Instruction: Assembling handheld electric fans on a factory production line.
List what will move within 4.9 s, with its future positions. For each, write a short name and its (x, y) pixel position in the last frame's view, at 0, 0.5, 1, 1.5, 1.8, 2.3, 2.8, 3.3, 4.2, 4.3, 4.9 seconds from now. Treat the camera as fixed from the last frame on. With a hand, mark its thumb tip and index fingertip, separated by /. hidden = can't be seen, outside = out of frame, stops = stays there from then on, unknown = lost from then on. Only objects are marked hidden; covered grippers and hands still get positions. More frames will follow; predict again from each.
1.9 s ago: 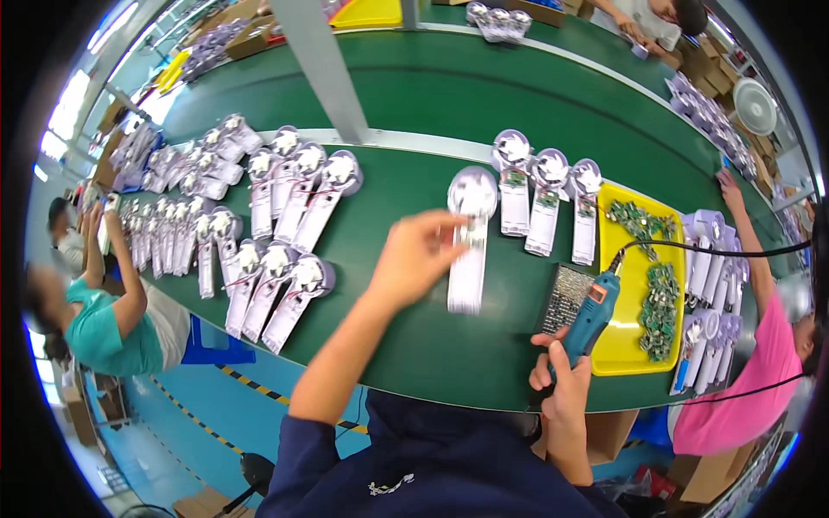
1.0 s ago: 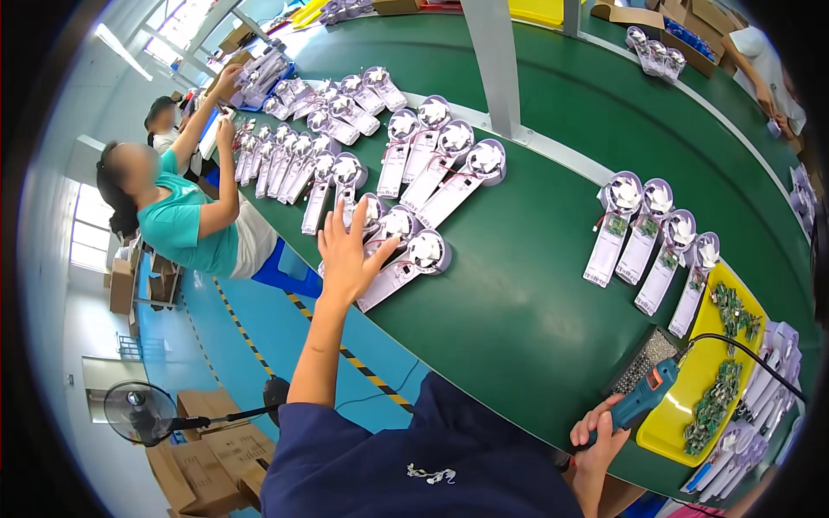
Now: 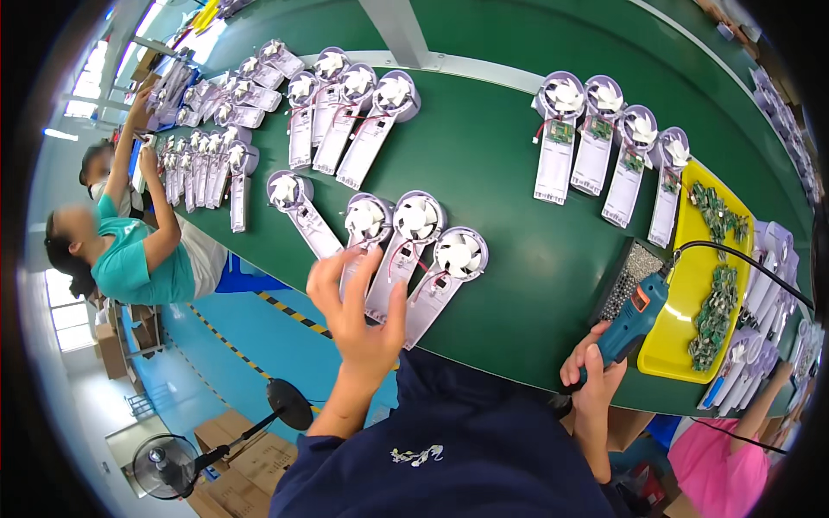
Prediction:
open lilac handheld fan housing: (440, 281) (446, 277) (446, 310) (429, 318) (464, 312) (472, 308) (503, 307) (503, 303) (507, 306) stops
teal electric screwdriver: (630, 324) (624, 325) (645, 337) (697, 339) (720, 339) (718, 355) (627, 330) (586, 287) (562, 287) (575, 287) (571, 289)
small green circuit board: hidden hidden hidden hidden hidden (669, 355) (560, 351) (518, 325) (510, 317) stops
left hand: (401, 283)/(377, 249) (429, 298)/(429, 287) (411, 316)/(414, 311) (394, 357)/(422, 329) (439, 344)/(453, 324) (466, 342)/(464, 328) (483, 317)/(472, 314) (491, 301)/(491, 289) (496, 306)/(498, 291) stops
right hand: (590, 344)/(593, 326) (584, 344)/(588, 324) (607, 359)/(615, 344) (681, 352)/(700, 342) (703, 349)/(713, 345) (672, 366)/(693, 349) (566, 365)/(594, 334) (534, 330)/(550, 301) (522, 325)/(543, 302) (522, 322)/(547, 301) (514, 317)/(541, 307)

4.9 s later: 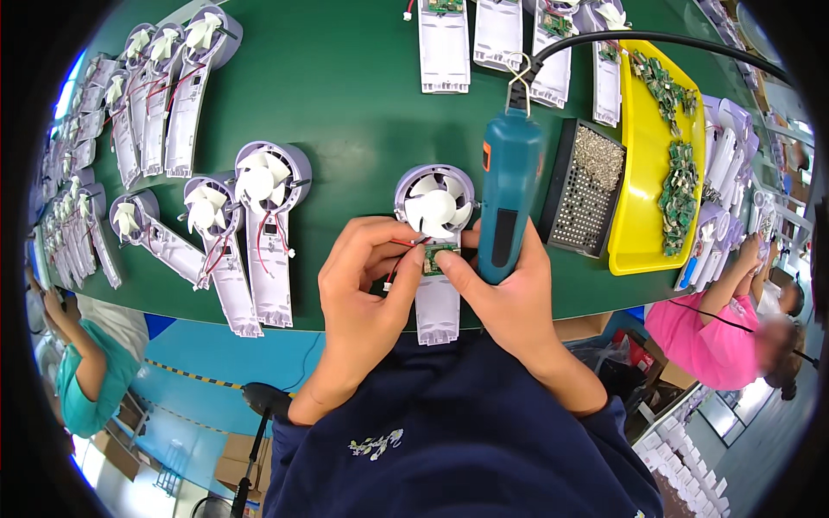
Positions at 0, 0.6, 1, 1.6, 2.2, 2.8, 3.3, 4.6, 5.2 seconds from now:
open lilac handheld fan housing: (437, 250) (436, 250) (436, 249) (459, 237) (514, 215) (513, 215) (516, 216) (521, 214) (523, 247)
teal electric screwdriver: (508, 198) (504, 201) (506, 202) (709, 286) (713, 294) (707, 282) (708, 301) (687, 320) (592, 231)
small green circuit board: (439, 258) (438, 260) (437, 261) (461, 245) (516, 221) (516, 222) (519, 222) (524, 217) (524, 259)
left hand: (415, 252)/(411, 233) (415, 256)/(412, 235) (420, 265)/(427, 244) (450, 255)/(455, 226) (503, 232)/(513, 204) (500, 234)/(510, 204) (503, 234)/(514, 205) (508, 233)/(521, 203) (514, 278)/(520, 248)
right hand: (443, 255)/(475, 229) (446, 259)/(471, 230) (449, 262)/(476, 233) (707, 333)/(697, 232) (722, 353)/(714, 257) (716, 354)/(705, 237) (712, 361)/(701, 255) (702, 379)/(674, 280) (538, 272)/(547, 237)

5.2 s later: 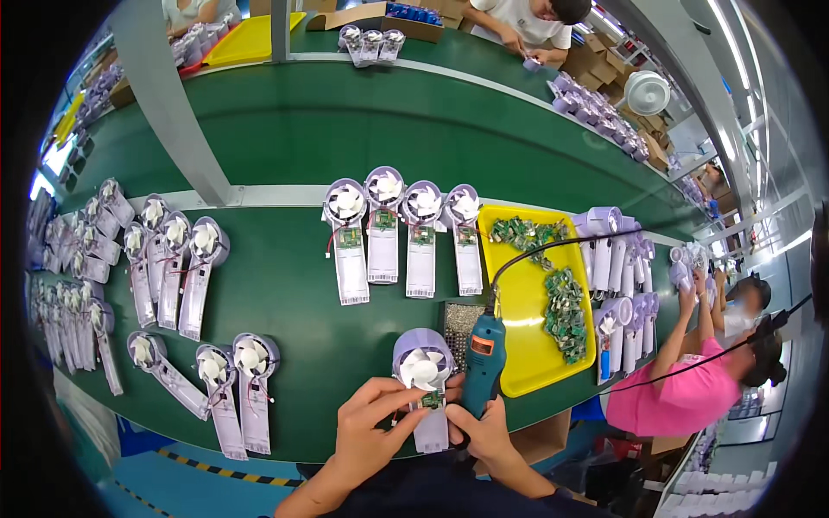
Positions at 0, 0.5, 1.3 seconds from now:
open lilac handheld fan housing: (427, 391) (426, 394) (411, 381)
teal electric screwdriver: (482, 368) (476, 364) (460, 350)
small green circuit board: (430, 399) (430, 399) (415, 385)
left hand: (423, 412)/(418, 391) (420, 411)/(419, 389) (406, 402)/(407, 374)
right hand: (445, 406)/(449, 381) (442, 405)/(441, 385) (429, 391)/(431, 378)

